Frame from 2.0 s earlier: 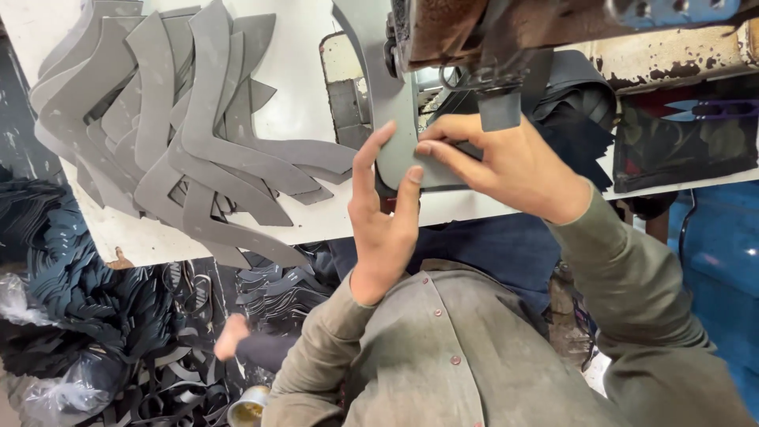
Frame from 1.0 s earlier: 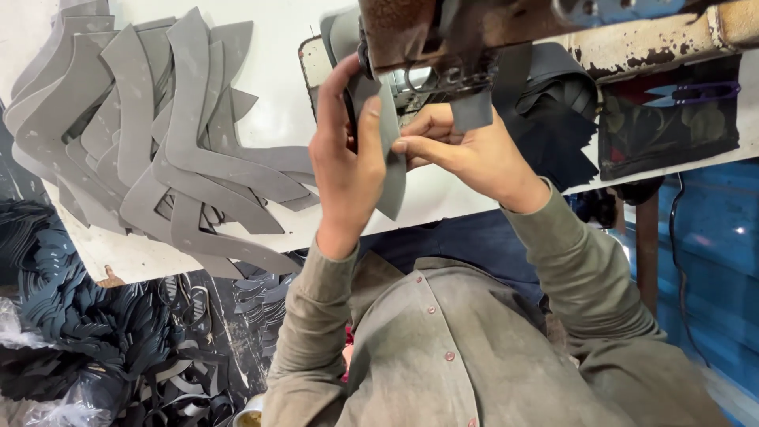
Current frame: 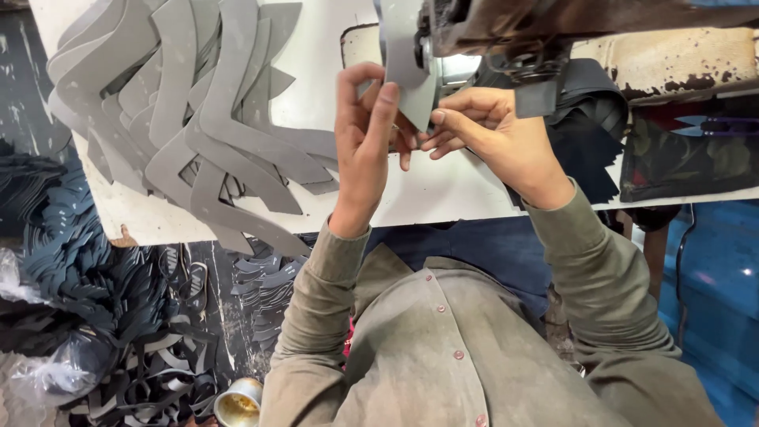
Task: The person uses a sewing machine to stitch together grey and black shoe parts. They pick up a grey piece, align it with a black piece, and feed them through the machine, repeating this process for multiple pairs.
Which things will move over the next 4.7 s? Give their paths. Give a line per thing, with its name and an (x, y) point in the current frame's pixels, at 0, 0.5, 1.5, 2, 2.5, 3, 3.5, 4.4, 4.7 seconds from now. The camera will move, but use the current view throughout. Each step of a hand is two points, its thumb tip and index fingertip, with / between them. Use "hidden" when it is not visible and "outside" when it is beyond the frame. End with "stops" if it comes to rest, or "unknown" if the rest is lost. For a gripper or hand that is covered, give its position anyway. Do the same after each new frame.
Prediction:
grey V-shaped shoe piece: (403, 42) (411, 45) (396, 24) (398, 34) stops
black V-shaped shoe piece: (432, 113) (415, 123) hidden hidden hidden hidden hidden hidden hidden
grey V-shaped shoe piece: (216, 121) (216, 121) (216, 121) (221, 119) (227, 118) (233, 116) (230, 117) (411, 206) (405, 184)
black V-shaped shoe piece: hidden hidden hidden (546, 132) (536, 176) (461, 151) (463, 149) (390, 222) (388, 128)
left hand: (390, 92)/(389, 70) (406, 97)/(400, 106) (403, 48)/(391, 18) (259, 118)/(178, 93) (248, 81)/(213, 77) (216, 111)/(196, 97) (251, 114)/(221, 104) (395, 129)/(421, 106) (417, 111)/(421, 74)
right hand: (443, 113)/(429, 116) (440, 114)/(425, 119) (483, 118)/(469, 114) (539, 148)/(564, 142) (557, 176)/(557, 183) (470, 164)/(466, 163) (474, 164)/(469, 165) (431, 235)/(426, 232) (402, 218)/(397, 214)

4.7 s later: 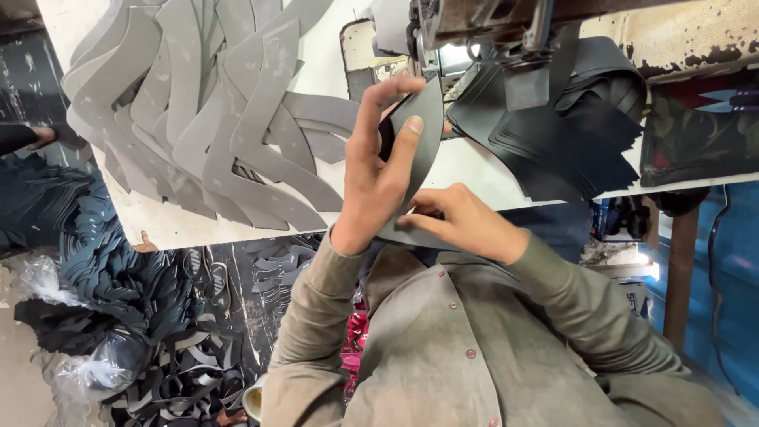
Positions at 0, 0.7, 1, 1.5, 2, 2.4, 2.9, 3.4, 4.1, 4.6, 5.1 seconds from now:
grey V-shaped shoe piece: (409, 190) (397, 185) (405, 178) (416, 133) (438, 78) (434, 84) (416, 80) (401, 44) (390, 18) stops
black V-shaped shoe piece: (387, 136) (379, 106) (381, 201) (397, 168) (393, 101) (393, 71) (379, 122) hidden hidden hidden hidden
grey V-shaped shoe piece: (247, 148) (247, 148) (247, 148) (247, 148) (247, 148) (247, 148) (247, 148) (247, 148) (259, 118) (339, 162) (419, 219)
black V-shaped shoe piece: hidden hidden hidden hidden hidden hidden hidden hidden (543, 135) (425, 143) (401, 229)
left hand: (414, 119)/(415, 80) (419, 88)/(407, 49) (419, 73)/(409, 42) (430, 151)/(407, 112) (419, 84)/(401, 47) (403, 58)/(403, 29) (403, 124)/(398, 81) (408, 78)/(401, 45) (294, 125)/(262, 94) (319, 171)/(320, 158) (395, 143)/(417, 115)
right hand: (408, 226)/(403, 221) (410, 202)/(407, 200) (424, 188)/(418, 186) (447, 133)/(449, 125) (485, 91)/(475, 68) (442, 117)/(444, 115) (432, 122)/(431, 125) (432, 96)/(426, 96) (570, 110)/(582, 106) (448, 161)/(442, 155) (443, 239)/(439, 238)

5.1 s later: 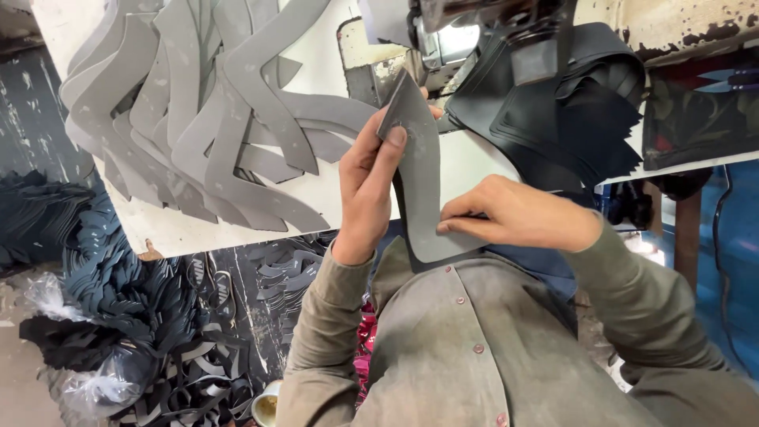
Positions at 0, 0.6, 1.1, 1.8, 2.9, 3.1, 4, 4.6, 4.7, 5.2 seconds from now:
grey V-shaped shoe piece: (421, 208) (398, 184) (415, 159) (422, 79) (402, 64) (395, 20) outside stops
black V-shaped shoe piece: (403, 219) (378, 101) (383, 79) (397, 124) (369, 31) (366, 8) hidden hidden hidden hidden
grey V-shaped shoe piece: (241, 65) (241, 65) (241, 65) (241, 65) (241, 65) (241, 65) (239, 51) (242, 62) (242, 64) (289, 117)
black V-shaped shoe piece: hidden hidden hidden hidden hidden hidden (523, 121) (519, 115) (519, 113) (556, 85)
left hand: (394, 132)/(415, 104) (405, 93)/(408, 58) (421, 65)/(406, 27) (427, 108)/(404, 72) (404, 105)/(394, 58) (409, 76)/(401, 39) (276, 60)/(237, 31) (259, 61)/(223, 40) (258, 65)/(222, 40) (275, 110)/(272, 99)
right hand: (445, 229)/(441, 228) (404, 209)/(401, 208) (435, 171)/(426, 168) (461, 85)/(467, 66) (430, 107)/(424, 108) (432, 90)/(425, 91) outside outside outside (545, 108)/(573, 94)

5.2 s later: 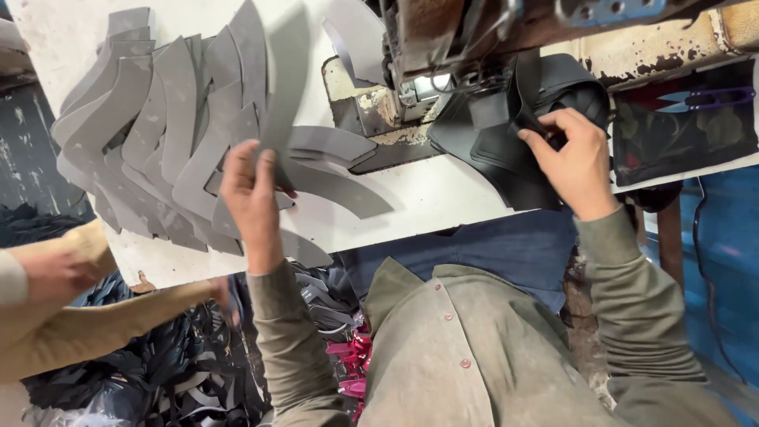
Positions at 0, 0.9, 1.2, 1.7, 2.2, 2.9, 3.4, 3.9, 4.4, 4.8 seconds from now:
grey V-shaped shoe piece: (279, 160) (299, 185) (297, 183) (262, 210) (373, 237) (378, 235) (373, 221) (386, 209) (396, 197) (388, 158)
black V-shaped shoe piece: (524, 116) (502, 143) (497, 141) (519, 122) (378, 259) (365, 165) (353, 140) (358, 154) (396, 219) (374, 181)
left hand: (266, 152)/(262, 142) (291, 179)/(283, 173) (290, 176)/(283, 172) (268, 203)/(269, 196) (363, 206)/(374, 188) (392, 147)/(388, 121) (390, 128)/(373, 96) (392, 143)/(371, 98) (393, 129)/(372, 101) (403, 163)/(379, 131)
right hand: (516, 137)/(540, 124) (540, 28)/(545, 30) (528, 68)/(548, 54) (514, 124)/(530, 125) (405, 231)/(401, 225) (393, 251)/(390, 248) (396, 226)/(391, 222) (407, 210)/(405, 205) (420, 184)/(417, 178) (424, 145)/(428, 132)

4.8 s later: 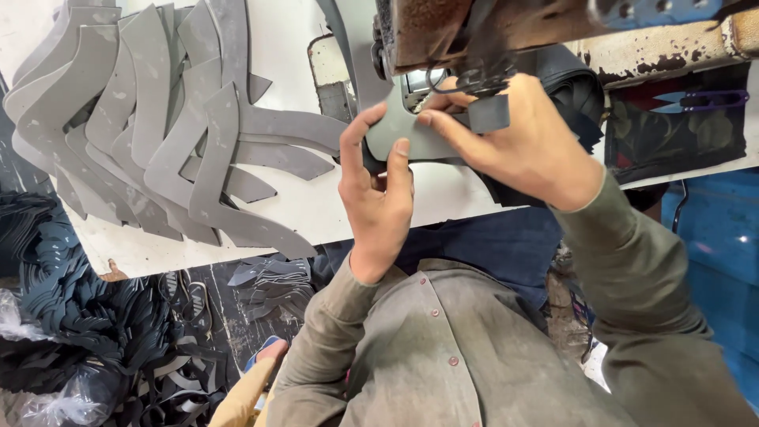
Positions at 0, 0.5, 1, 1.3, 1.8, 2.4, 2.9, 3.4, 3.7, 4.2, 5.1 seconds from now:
grey V-shaped shoe piece: (394, 130) (404, 101) (383, 103) (372, 89) (363, 62) (361, 23) (360, 55) (360, 55) (360, 55) (360, 55) hidden
black V-shaped shoe piece: (372, 161) (358, 77) (353, 139) (350, 142) hidden hidden hidden hidden hidden hidden hidden
grey V-shaped shoe piece: (244, 119) (244, 119) (244, 119) (244, 119) (244, 119) (244, 119) (269, 128) (228, 194) (327, 206) (389, 245) (375, 221)
black V-shaped shoe piece: hidden hidden hidden hidden hidden (505, 140) (497, 142) (466, 146) (386, 175) (409, 193) (351, 116)
left hand: (404, 144)/(379, 107) (373, 79)/(367, 49) (382, 126)/(368, 80) (377, 138)/(367, 92) (381, 99)/(372, 63) (377, 56)/(380, 38) (278, 59)/(264, 38) (230, 186)/(221, 186) (320, 203)/(326, 196) (374, 163)/(391, 131) (392, 105)/(380, 79)
right hand: (428, 124)/(432, 110) (429, 126)/(430, 112) (406, 134)/(403, 137) (406, 121)/(400, 122) (410, 106)/(402, 102) (504, 131)/(516, 115) (515, 135)/(534, 127) (487, 154)/(485, 148) (410, 188)/(407, 180) (415, 255)/(409, 250) (393, 231)/(391, 229)

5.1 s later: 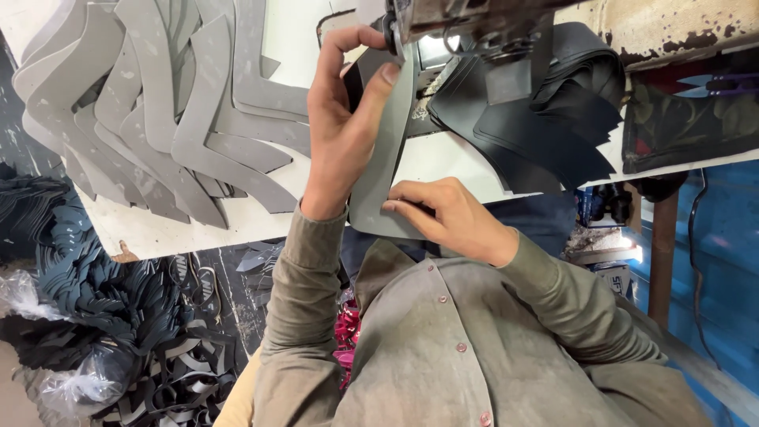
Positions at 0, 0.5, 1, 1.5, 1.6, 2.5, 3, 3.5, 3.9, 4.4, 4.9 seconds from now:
grey V-shaped shoe piece: (375, 196) (403, 176) (400, 112) (405, 89) (404, 88) (380, 50) (367, 23) stops
black V-shaped shoe piece: (353, 89) (400, 203) (379, 137) (361, 52) (365, 82) hidden hidden hidden hidden hidden hidden
grey V-shaped shoe piece: (190, 149) (190, 149) (190, 149) (190, 149) (190, 149) (190, 149) (190, 149) (205, 165) (362, 164) (398, 221) (377, 201)
black V-shaped shoe piece: hidden hidden hidden hidden hidden hidden (512, 125) (514, 116) (408, 138) (418, 171) (356, 122)
left hand: (395, 77)/(383, 49) (401, 90)/(383, 56) (413, 122)/(387, 82) (379, 51)/(370, 20) (382, 65)/(372, 30) (389, 69)/(381, 45) (347, 60)/(328, 37) (207, 162)/(194, 155) (342, 190)/(347, 178) (378, 137)/(391, 104) (385, 101)/(389, 70)
right hand: (394, 209)/(392, 208) (425, 165)/(421, 161) (446, 99)/(453, 87) (424, 109)/(429, 103) (419, 115)/(418, 112) (436, 105)/(425, 102) (534, 112)/(549, 103) (540, 97)/(555, 94) (410, 170)/(410, 165) (424, 240)/(416, 237) (383, 220)/(382, 218)

